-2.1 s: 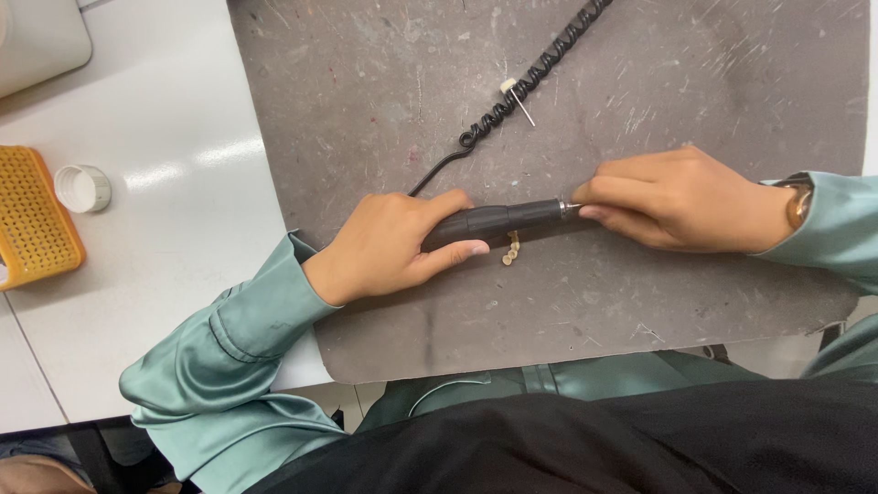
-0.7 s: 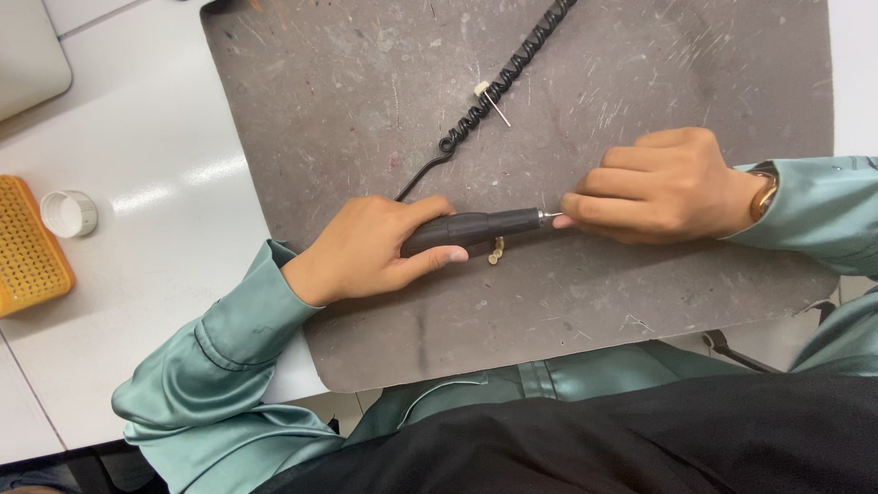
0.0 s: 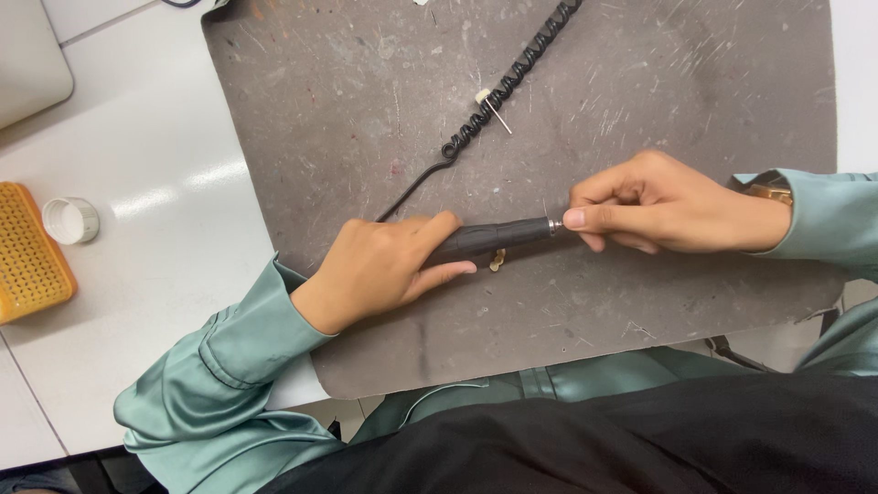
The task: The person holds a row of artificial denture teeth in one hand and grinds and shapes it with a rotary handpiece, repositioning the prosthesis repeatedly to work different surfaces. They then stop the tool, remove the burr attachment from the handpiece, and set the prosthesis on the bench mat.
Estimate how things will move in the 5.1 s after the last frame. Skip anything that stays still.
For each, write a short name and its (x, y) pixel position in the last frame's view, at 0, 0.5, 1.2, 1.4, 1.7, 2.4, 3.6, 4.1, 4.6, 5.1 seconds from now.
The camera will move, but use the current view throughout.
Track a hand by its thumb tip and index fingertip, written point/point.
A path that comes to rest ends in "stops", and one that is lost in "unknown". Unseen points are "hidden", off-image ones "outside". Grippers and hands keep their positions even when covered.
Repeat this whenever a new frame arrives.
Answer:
black rotary handpiece: (469, 240) (469, 237) (464, 262) (465, 248) (465, 230) (460, 259) (453, 232) (461, 236) (459, 232) (464, 229)
metal burr with tapered tip: (562, 225) (568, 233) (564, 258) (571, 246) (575, 224) (569, 251) (556, 207) (563, 194) (570, 206) (573, 183)
left hand: (470, 270)/(448, 232) (428, 218)/(442, 209) (452, 295)/(445, 268) (463, 275)/(449, 235) (413, 209)/(433, 204) (448, 285)/(441, 272) (447, 259)/(440, 251) (467, 266)/(446, 232) (456, 256)/(454, 255) (473, 261)/(451, 229)
right hand: (576, 220)/(605, 255) (584, 223)/(627, 259) (579, 258)/(603, 246) (588, 263)/(615, 251) (593, 220)/(633, 253) (584, 253)/(619, 235) (576, 204)/(596, 190) (582, 196)/(596, 177) (623, 209)/(612, 200) (596, 188)/(615, 161)

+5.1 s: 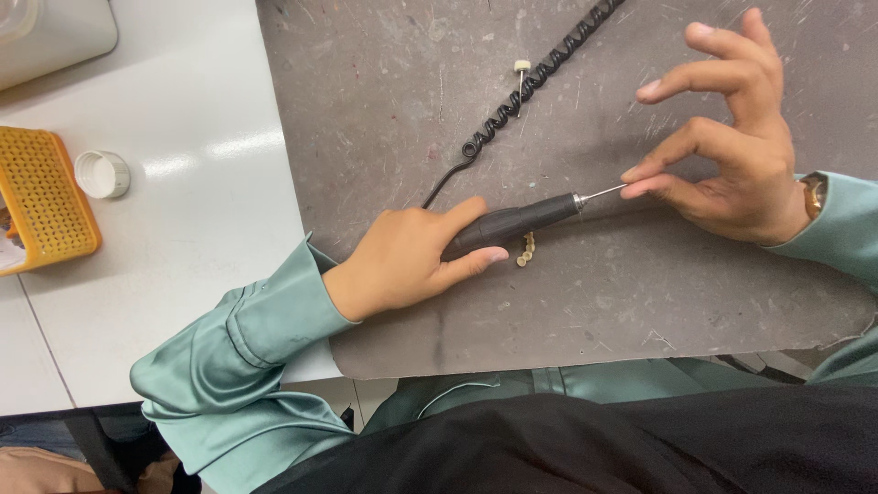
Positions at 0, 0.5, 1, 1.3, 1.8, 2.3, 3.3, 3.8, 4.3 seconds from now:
black rotary handpiece: (494, 228) (492, 231) (494, 226) (494, 224) (491, 230) (491, 231) (498, 238) (492, 216) (485, 211)
metal burr with tapered tip: (608, 191) (603, 213) (603, 198) (601, 191) (599, 208) (602, 206) (608, 209) (611, 207) (607, 199)
left hand: (501, 260)/(479, 226) (483, 251)/(475, 257) (488, 258)/(476, 241) (490, 257)/(475, 238) (484, 255)/(477, 248) (486, 258)/(475, 248) (500, 272)/(471, 235) (484, 230)/(460, 193) (485, 235)/(461, 193)
right hand: (630, 198)/(654, 172) (638, 227)/(642, 206) (624, 198)/(647, 177) (618, 195)/(644, 176) (623, 214)/(616, 197) (621, 218)/(622, 187) (627, 207)/(650, 222) (632, 212)/(671, 237) (619, 219)/(630, 184)

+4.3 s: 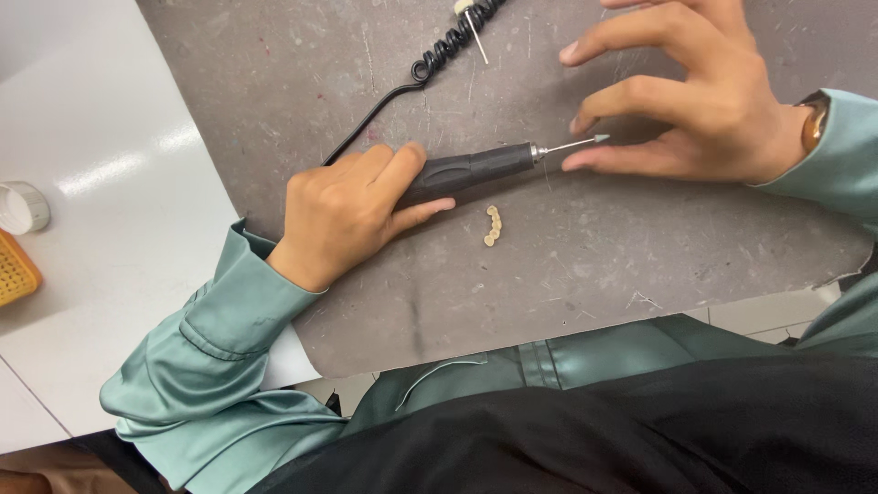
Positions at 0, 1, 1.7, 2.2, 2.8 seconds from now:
right hand: (593, 164)/(601, 122) (615, 164)/(629, 129) (614, 165)/(614, 135) (610, 159)/(616, 127) (607, 158)/(611, 122)

